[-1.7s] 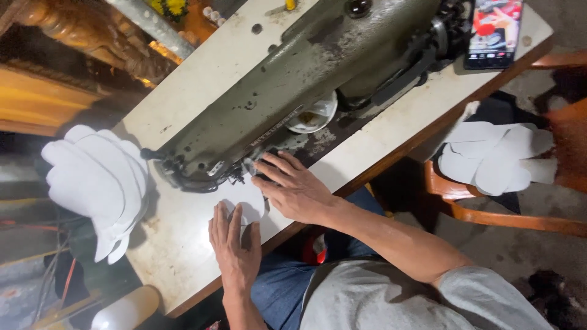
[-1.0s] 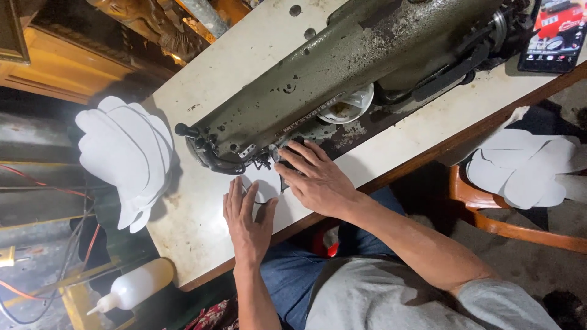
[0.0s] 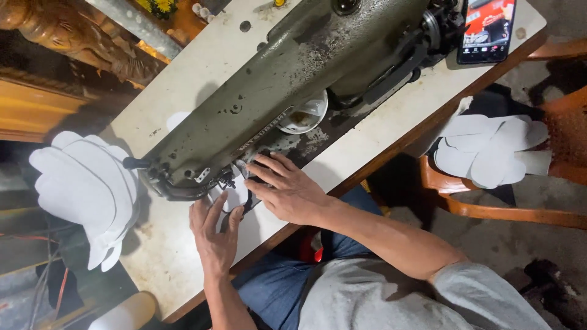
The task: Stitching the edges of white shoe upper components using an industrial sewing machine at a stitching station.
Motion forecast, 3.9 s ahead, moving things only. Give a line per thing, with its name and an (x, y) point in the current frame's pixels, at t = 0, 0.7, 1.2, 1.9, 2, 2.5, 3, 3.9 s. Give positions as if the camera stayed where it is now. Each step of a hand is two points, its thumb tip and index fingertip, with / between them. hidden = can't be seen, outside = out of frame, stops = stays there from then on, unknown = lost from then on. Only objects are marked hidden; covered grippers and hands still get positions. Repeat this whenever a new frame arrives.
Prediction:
white shoe upper piece: (230, 186) (227, 189) (221, 190) (222, 191) (220, 191) (177, 205) (185, 217) (217, 213)
left hand: (242, 209)/(228, 193) (239, 197)/(215, 180) (238, 195)/(216, 184) (231, 197)/(219, 188) (232, 198)/(213, 188) (239, 206)/(222, 196) (239, 210)/(218, 196) (257, 226)/(230, 208)
right hand: (259, 196)/(247, 183) (257, 197)/(245, 188) (251, 201)/(243, 187) stops

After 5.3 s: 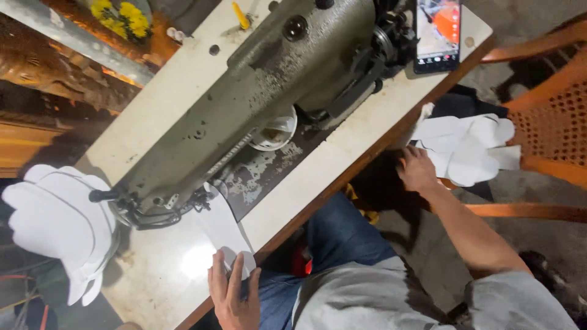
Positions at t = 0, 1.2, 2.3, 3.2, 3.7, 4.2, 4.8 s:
white shoe upper piece: (223, 229) (225, 225) (217, 220) (214, 221) (213, 216) (209, 216) (215, 217)
white shoe upper piece: hidden (456, 128) outside (264, 289) (262, 279) (250, 269) (261, 270)
left hand: (257, 271)/(241, 255) (256, 261)/(238, 243) (246, 256)/(237, 242) (248, 256)/(231, 236) (229, 248)/(227, 232) (221, 243)/(220, 232) (221, 238)/(217, 223)
right hand: (397, 165)/(403, 147) (429, 138)/(428, 131) outside (265, 254)/(249, 253) (259, 253)/(246, 245) (249, 236)/(238, 237) (244, 250)/(237, 247)

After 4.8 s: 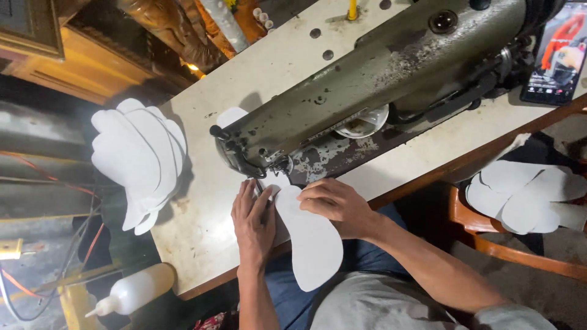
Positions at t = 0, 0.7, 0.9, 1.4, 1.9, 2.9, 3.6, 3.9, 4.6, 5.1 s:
white shoe upper piece: (271, 182) (271, 181) (228, 115) (225, 114) (220, 115) (213, 118) (211, 174) (212, 186) (165, 166) (135, 171)
white shoe upper piece: (315, 238) (308, 241) (305, 240) (299, 237) (296, 232) (287, 222) (288, 214) (285, 210) (282, 205) (282, 200)
left hand: (271, 203)/(272, 188) (273, 194)/(267, 183) (270, 193)/(266, 182) (266, 190)/(265, 179) (266, 187)/(263, 178) (250, 185)/(244, 169) (233, 207)/(215, 192) (239, 216)/(199, 196) (183, 218)/(175, 209) (251, 218)/(241, 202)
right hand: (303, 215)/(297, 211) (304, 207)/(293, 208) (303, 207)/(292, 208) (305, 205)/(292, 205) (308, 201)/(292, 202) (318, 217)/(283, 191) (310, 210)/(294, 197) (313, 214)/(293, 197) (313, 209)/(290, 194) (305, 213)/(290, 191)

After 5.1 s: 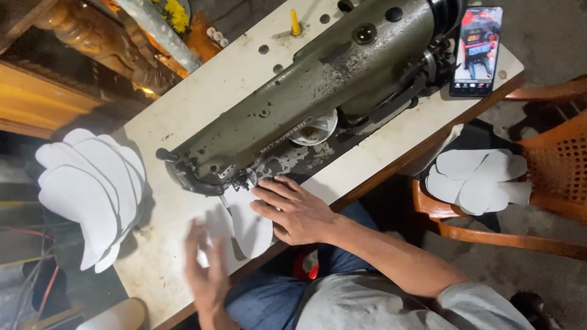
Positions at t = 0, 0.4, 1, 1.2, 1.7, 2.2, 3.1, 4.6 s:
white shoe upper piece: (248, 215) (247, 209) (244, 205) (245, 204) (242, 202) (241, 200) (239, 203) (232, 197)
left hand: (217, 238)/(206, 224) (256, 237)/(240, 215) (259, 237)/(242, 216) (259, 236)/(240, 216) (256, 233)/(238, 215) (250, 227)/(235, 211) (246, 217)/(226, 201) (243, 205)/(227, 191)
right hand: (272, 225)/(254, 206) (271, 210)/(253, 199) (270, 212)/(258, 199) (269, 211)/(260, 201) (268, 214)/(260, 203) (265, 220)/(257, 203) (260, 227)/(247, 199) (249, 230)/(249, 195)

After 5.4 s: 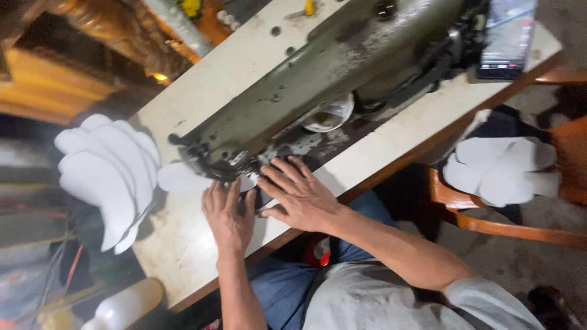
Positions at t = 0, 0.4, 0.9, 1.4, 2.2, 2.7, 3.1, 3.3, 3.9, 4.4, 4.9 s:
white shoe upper piece: (197, 180) (197, 193) (207, 221) (240, 207) (256, 210) (260, 203) (260, 199) (259, 196) (258, 196) (256, 191) (254, 188)
left hand: (255, 191)/(240, 179) (255, 193)/(241, 180) (259, 200)/(244, 187) (258, 224)/(240, 206) (291, 256)/(277, 238) (291, 251)/(280, 234) (292, 242)/(281, 228) (293, 240)/(279, 224) (291, 234)/(275, 217) (288, 224)/(268, 209) (282, 221)/(264, 205)
right hand: (262, 214)/(257, 180) (261, 214)/(256, 181) (265, 211)/(256, 182) (266, 209)/(257, 179) (269, 199)/(259, 180) (273, 196)/(263, 181) (275, 195)/(266, 181) stops

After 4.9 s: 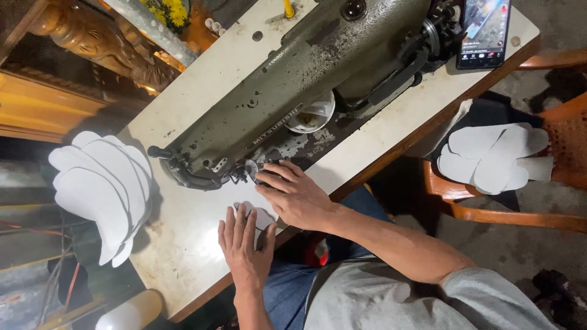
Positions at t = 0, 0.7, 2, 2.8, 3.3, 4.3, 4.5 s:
white shoe upper piece: (245, 195) (245, 194) (245, 192) (239, 189) (240, 187) (188, 192) (190, 201)
left hand: (275, 226)/(256, 212) (264, 221)/(247, 204) (254, 209)/(236, 193) (245, 201)/(232, 185) (245, 197)/(232, 185) (248, 199)/(231, 187) (248, 201)/(233, 189)
right hand: (269, 200)/(258, 187) (267, 200)/(255, 188) (267, 200)/(255, 190) (258, 217)/(252, 188) stops

